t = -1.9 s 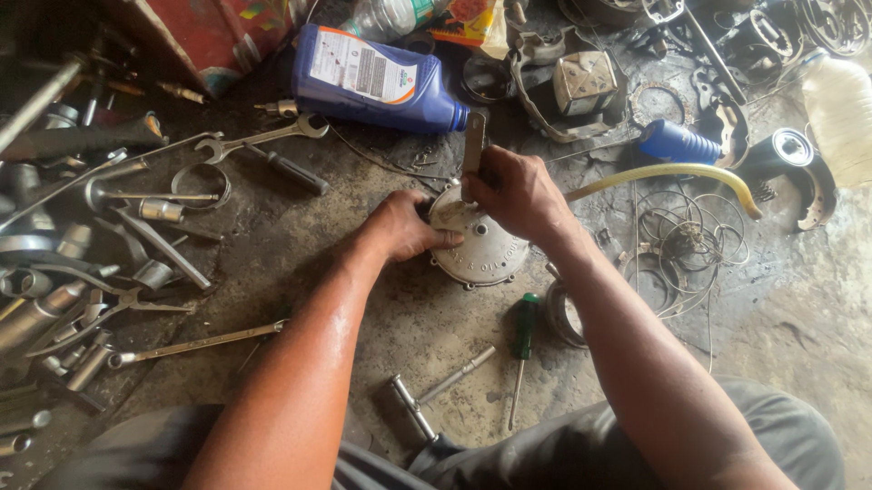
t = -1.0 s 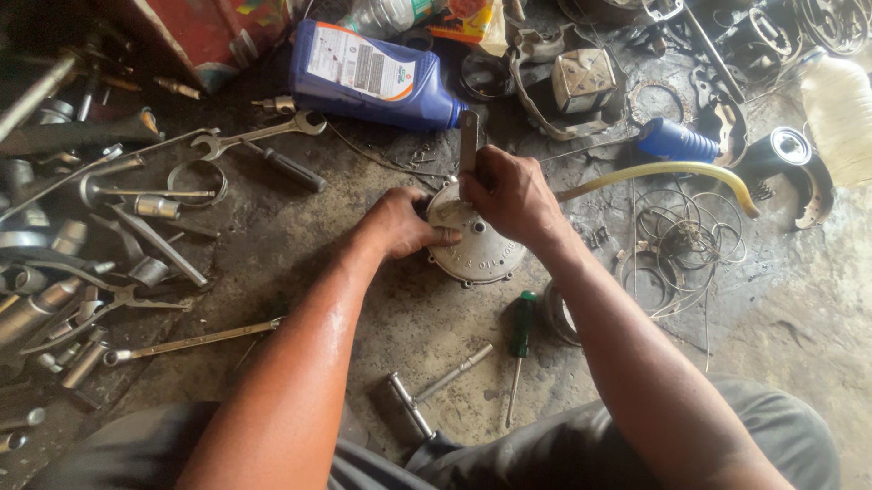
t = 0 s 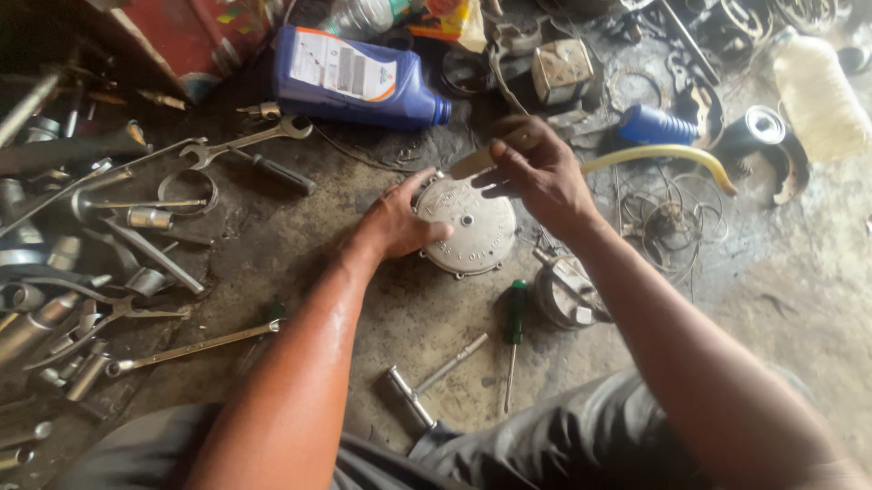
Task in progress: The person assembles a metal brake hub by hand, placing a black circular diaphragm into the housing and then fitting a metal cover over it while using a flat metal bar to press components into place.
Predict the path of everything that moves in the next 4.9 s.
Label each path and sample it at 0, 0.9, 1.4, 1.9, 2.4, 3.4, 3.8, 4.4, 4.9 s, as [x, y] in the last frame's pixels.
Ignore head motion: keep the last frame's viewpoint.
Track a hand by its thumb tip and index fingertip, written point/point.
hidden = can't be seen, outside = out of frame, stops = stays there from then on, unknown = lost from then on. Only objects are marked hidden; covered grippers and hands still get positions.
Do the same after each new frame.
flat metal bar: [488, 157] [479, 208] [472, 200] [462, 197] [452, 194] [501, 163] [498, 162] [460, 185] [458, 186]
left hand: [449, 229]/[424, 166] [462, 214]/[429, 165] [460, 207]/[425, 165] [456, 209]/[426, 167] [458, 206]/[427, 166] [433, 183]/[416, 184] [450, 199]/[410, 178] [457, 201]/[407, 178] [454, 205]/[425, 188]
right hand: [498, 151]/[496, 133] [489, 219]/[472, 191] [476, 208]/[455, 184] [469, 208]/[450, 190] [467, 201]/[449, 186] [504, 169]/[484, 134] [480, 173]/[484, 178] [468, 193]/[460, 194] [463, 190]/[454, 183]

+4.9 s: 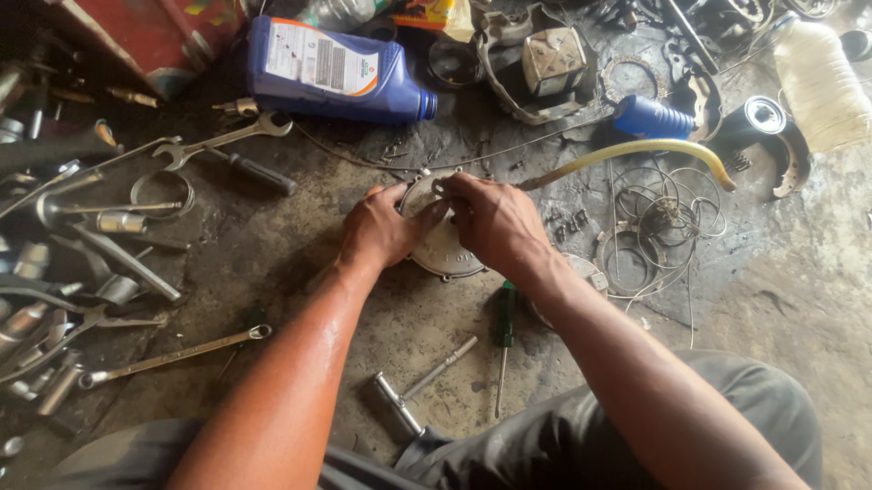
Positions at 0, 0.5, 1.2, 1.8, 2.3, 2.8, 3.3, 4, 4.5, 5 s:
flat metal bar: [450, 189] [468, 167] [467, 170] [466, 170] [462, 172] [467, 173] [464, 174] [463, 176] [497, 154] [528, 133]
left hand: [446, 208]/[416, 191] [450, 213]/[408, 183] [450, 214]/[414, 191] [447, 213]/[411, 195] [446, 213]/[413, 196] [443, 216]/[412, 196] [448, 211]/[422, 196] [446, 217]/[417, 199] [452, 236]/[403, 187] [405, 198]/[377, 154]
right hand: [454, 194]/[445, 186] [461, 179]/[431, 180] [458, 185]/[437, 176] [450, 192]/[435, 175] [448, 186]/[434, 173] [458, 181]/[440, 175] [463, 184]/[436, 180] [456, 185]/[437, 191] [484, 171]/[462, 161] [541, 130]/[525, 118]

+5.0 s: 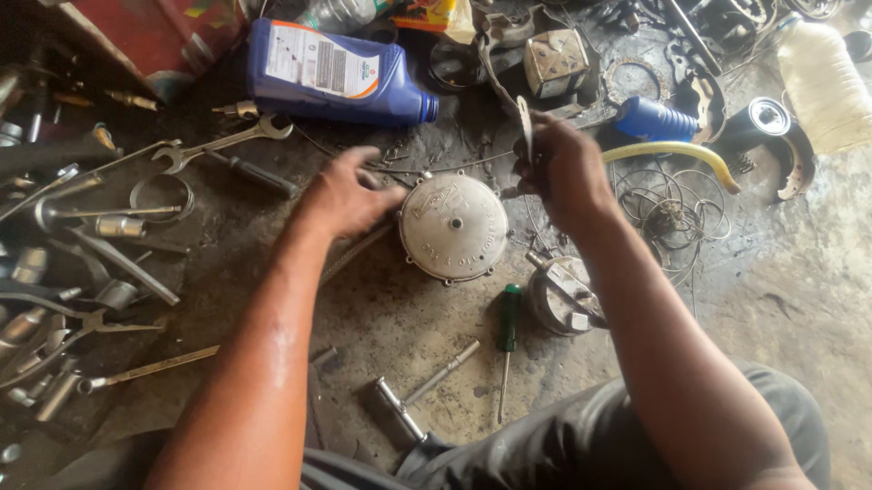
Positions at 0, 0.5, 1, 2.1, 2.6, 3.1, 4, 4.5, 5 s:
flat metal bar: [526, 132] [475, 163] [473, 153] [453, 148] [447, 151] [419, 167] [434, 155] [449, 142] [432, 145]
left hand: [403, 198]/[375, 154] [417, 228]/[397, 184] [416, 226]/[405, 184] [416, 230]/[406, 192] [420, 230]/[410, 193] [420, 231]/[411, 197] [418, 231]/[408, 196] stops
right hand: [538, 129]/[522, 117] [469, 166]/[477, 158] [464, 163]/[459, 156] [442, 168]/[442, 157] [435, 173]/[433, 170] [429, 186]/[426, 178] [429, 175]/[435, 175] [436, 169]/[444, 178] [427, 179]/[430, 183]

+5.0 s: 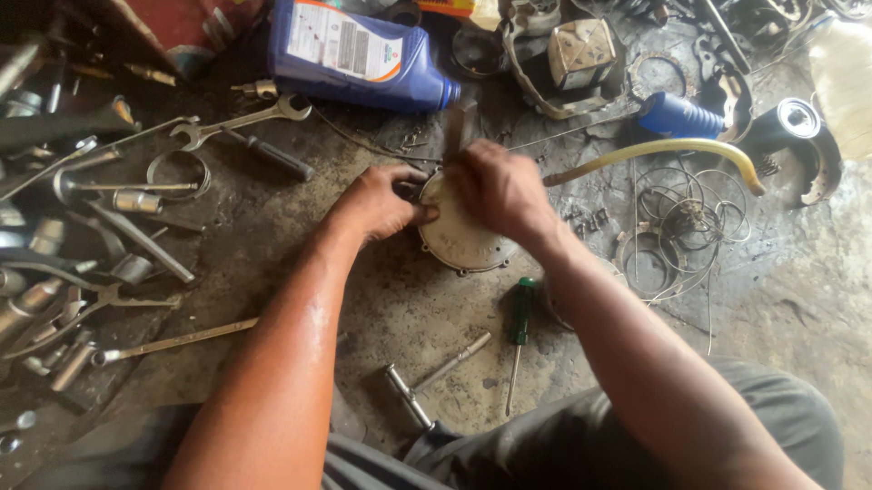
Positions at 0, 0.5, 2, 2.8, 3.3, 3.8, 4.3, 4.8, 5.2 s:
flat metal bar: [456, 136] [461, 143] [428, 160] [539, 75] [475, 146] [463, 154] [471, 152] [466, 167] [460, 173]
left hand: [435, 219]/[425, 183] [436, 222]/[426, 186] [433, 217]/[426, 185] [462, 204]/[429, 141] [433, 235]/[401, 188] [431, 234]/[411, 191] [429, 233]/[405, 191] stops
right hand: [450, 171]/[452, 175] [452, 179]/[449, 174] [442, 178]/[440, 174] [529, 113]/[516, 114] [466, 149]/[463, 144] [455, 161]/[457, 156] [461, 162]/[462, 158] [457, 175]/[459, 170] [452, 182]/[451, 179]

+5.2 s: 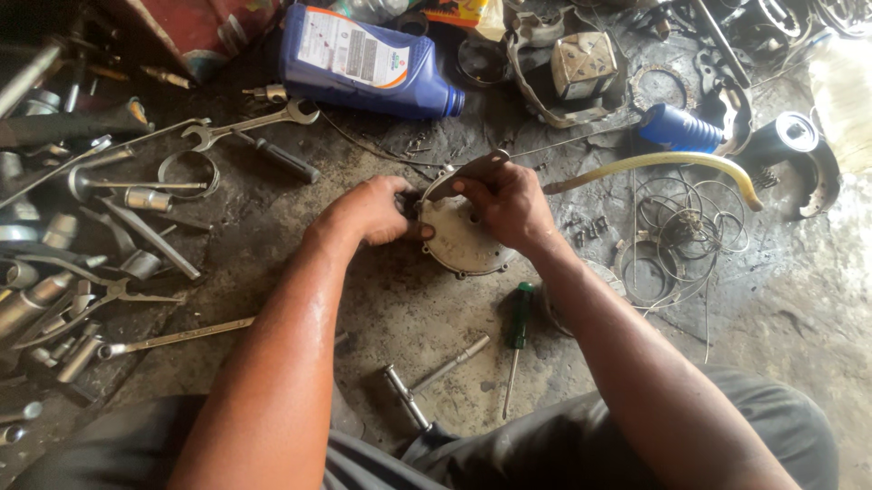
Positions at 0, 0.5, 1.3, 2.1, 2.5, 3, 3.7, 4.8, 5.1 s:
flat metal bar: [467, 176] [474, 171] [498, 147] [490, 144] [509, 135] [506, 137] [499, 134] [485, 141] [513, 139]
left hand: [429, 236]/[413, 196] [428, 235]/[414, 195] [430, 241]/[407, 197] [439, 239]/[414, 189] [459, 216]/[422, 199] stops
right hand: [459, 184]/[458, 181] [464, 182]/[460, 179] [478, 159]/[478, 153] [469, 159]/[476, 143] [489, 144]/[497, 138] [496, 145]/[502, 138] [486, 146]/[492, 138] [479, 155]/[485, 144] [506, 149]/[507, 140]

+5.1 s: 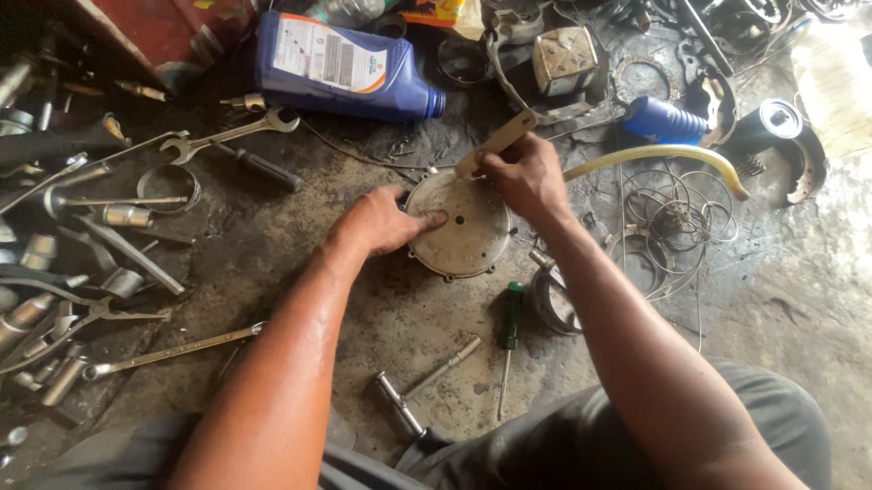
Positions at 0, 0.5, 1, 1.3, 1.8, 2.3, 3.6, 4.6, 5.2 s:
flat metal bar: [496, 144] [494, 145] [489, 142] [473, 151] [526, 120] [448, 138] [487, 156] [480, 160] [480, 158]
left hand: [445, 221]/[411, 202] [446, 223]/[416, 205] [446, 221]/[413, 207] [446, 222]/[414, 213] [446, 219]/[417, 207] [443, 221]/[414, 222] [441, 225]/[413, 214] stops
right hand: [489, 154]/[490, 145] [481, 157]/[485, 148] [476, 158]/[481, 145] [473, 163]/[473, 147] [519, 128]/[514, 124] [458, 170]/[449, 157] [461, 166]/[456, 152] [449, 169]/[454, 157] [449, 167]/[456, 156]

